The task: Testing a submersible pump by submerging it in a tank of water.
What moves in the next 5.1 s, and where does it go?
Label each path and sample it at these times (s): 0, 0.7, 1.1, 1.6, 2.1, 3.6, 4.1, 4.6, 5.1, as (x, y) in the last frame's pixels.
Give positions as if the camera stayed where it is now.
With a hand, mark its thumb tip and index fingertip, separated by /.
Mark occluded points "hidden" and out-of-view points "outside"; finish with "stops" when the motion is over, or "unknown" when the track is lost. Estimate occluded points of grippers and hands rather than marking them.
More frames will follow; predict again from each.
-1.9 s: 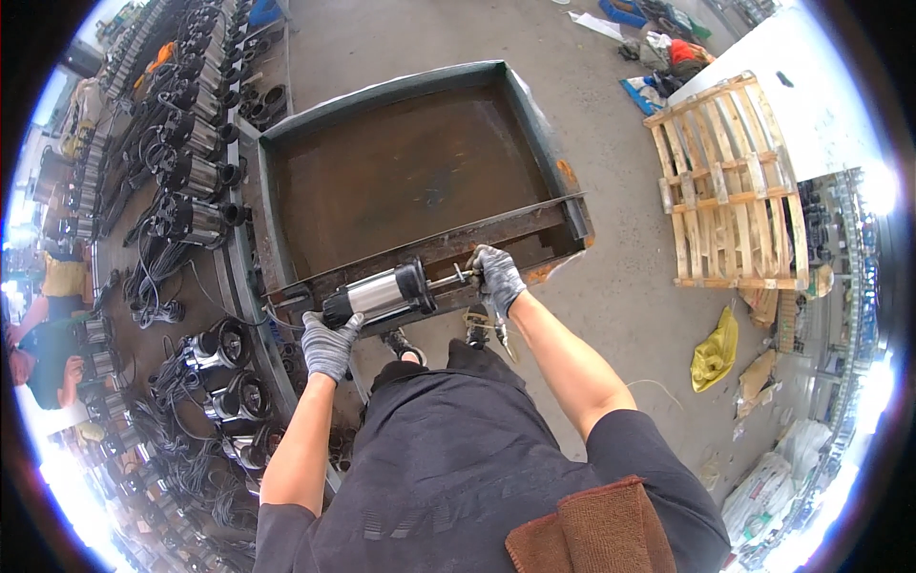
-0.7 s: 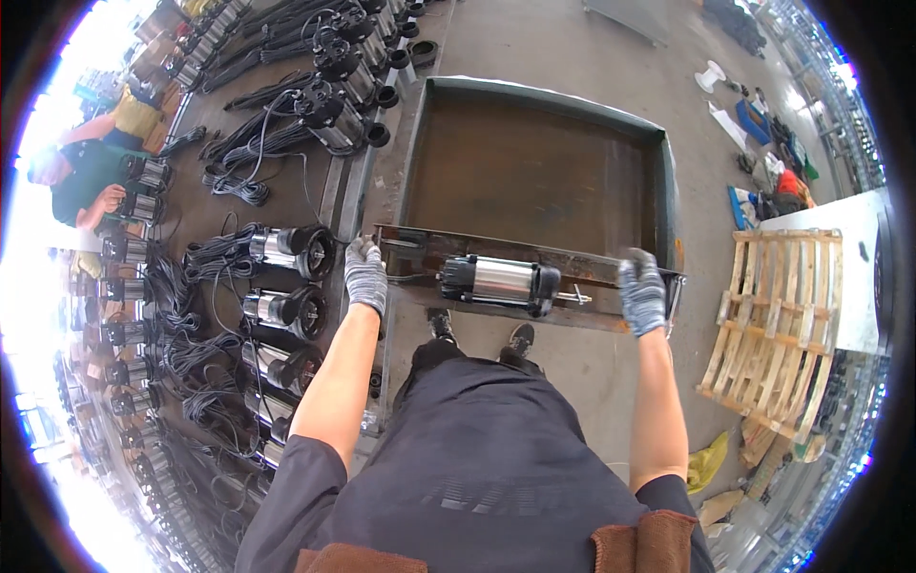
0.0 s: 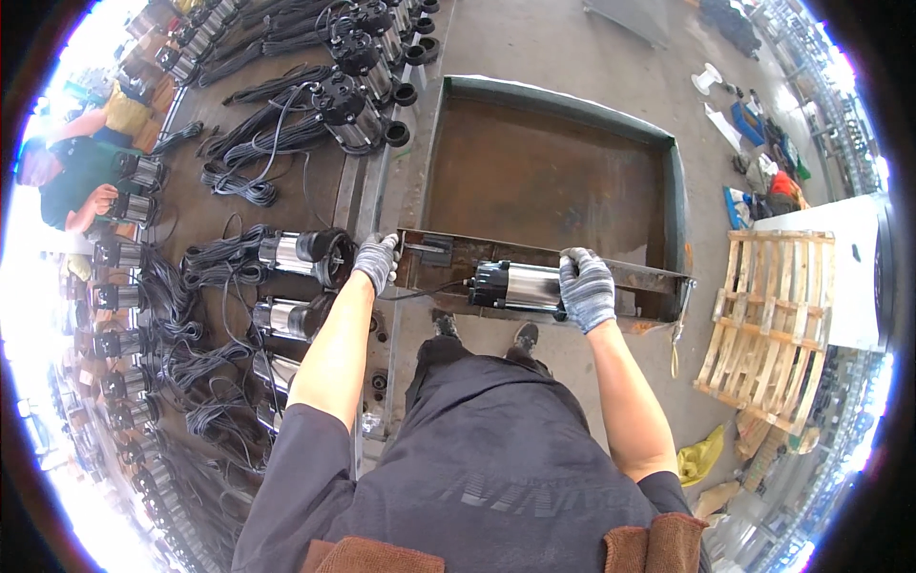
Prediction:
steel and black submersible pump: (530, 286) (533, 286) (534, 287) (533, 287) (532, 287) (530, 287) (531, 287) (528, 289) (508, 283)
metal test rod with T-handle: (422, 248) (438, 270) (446, 279) (445, 277) (446, 277) (447, 280) (445, 275) (442, 278) (423, 273)
left hand: (393, 234)/(395, 237) (417, 256)/(420, 263) (425, 260)/(427, 274) (435, 287)/(435, 269) (434, 281)/(440, 269) (432, 290)/(433, 281) (440, 282)/(431, 272) (434, 286)/(433, 264) (393, 281)/(379, 250)
right hand: (567, 258)/(567, 255) (570, 256)/(569, 255) (569, 257)/(570, 255) (567, 257)/(569, 256) (567, 257)/(569, 258) (565, 258)/(567, 258) (566, 259)/(568, 258) (566, 260)/(567, 260) (668, 301)/(673, 305)

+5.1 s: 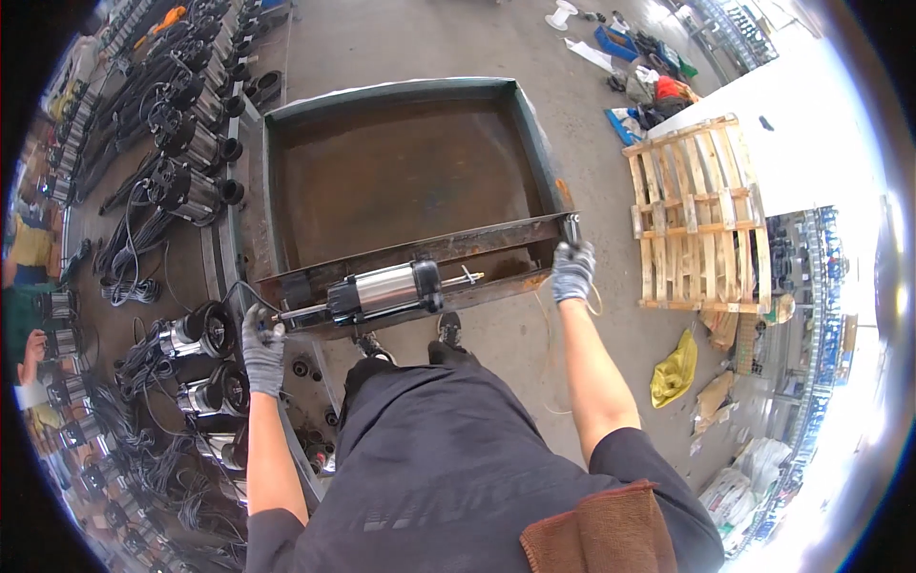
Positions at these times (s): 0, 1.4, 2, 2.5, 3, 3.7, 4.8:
steel and black submersible pump: (386, 289) (398, 292) (393, 293) (386, 290) (398, 281) (384, 291) (431, 187)
metal air nozzle with yellow hose: (574, 241) (282, 353) (277, 351) (281, 345) (417, 300) (577, 244) (576, 223)
metal test rod with T-handle: (302, 311) (300, 310) (300, 310) (300, 310) (300, 310) (300, 312) (361, 199)
left hand: (280, 328)/(257, 305) (265, 303)/(278, 314) (280, 299)/(289, 313) (276, 299)/(284, 309) (359, 253)/(376, 246) (267, 313)/(267, 300) (310, 251)/(306, 251)
right hand: (560, 244)/(568, 247) (406, 262)/(409, 257) (409, 261)/(409, 256) (409, 264)/(408, 255) (432, 331)/(434, 307) (574, 274)/(581, 269) (458, 173)/(465, 165)

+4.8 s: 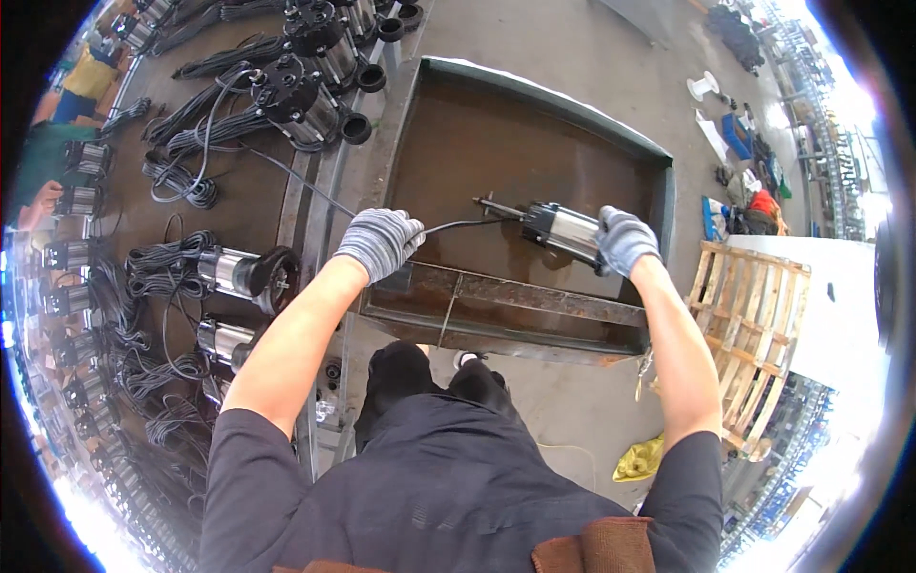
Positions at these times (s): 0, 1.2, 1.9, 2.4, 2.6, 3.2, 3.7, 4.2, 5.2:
steel and black submersible pump: (572, 232) (514, 207) stops
metal test rod with T-handle: (499, 208) (450, 191) (450, 191) (450, 191) (450, 191) (450, 191) (450, 191) (450, 191) hidden
left hand: (420, 235)/(413, 230) (401, 225)/(397, 219) (394, 221)/(389, 217) (395, 221)/(389, 217) (393, 221)/(387, 218) (393, 221)/(388, 217) (393, 222)/(386, 219) (393, 222)/(387, 218) (500, 212)/(489, 207)
right hand: (600, 231)/(608, 225) (632, 264)/(632, 258) (634, 262)/(634, 271) stops

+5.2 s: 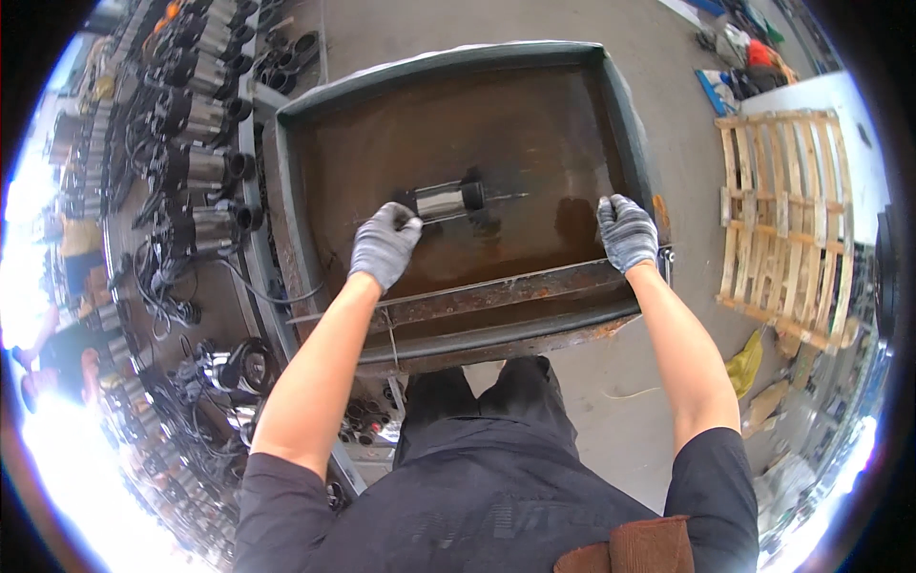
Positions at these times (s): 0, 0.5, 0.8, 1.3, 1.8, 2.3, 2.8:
steel and black submersible pump: (441, 201) (461, 204) (450, 206) (434, 216) (439, 219) (433, 217) (402, 310)
metal test rod with T-handle: hidden hidden hidden hidden hidden (349, 221) (299, 324)
left hand: (415, 218)/(405, 216) (471, 194)/(455, 210) (449, 205)/(436, 213) (421, 223)/(414, 219) (425, 226)/(416, 220) (445, 243)/(427, 228) (475, 344)/(426, 331)

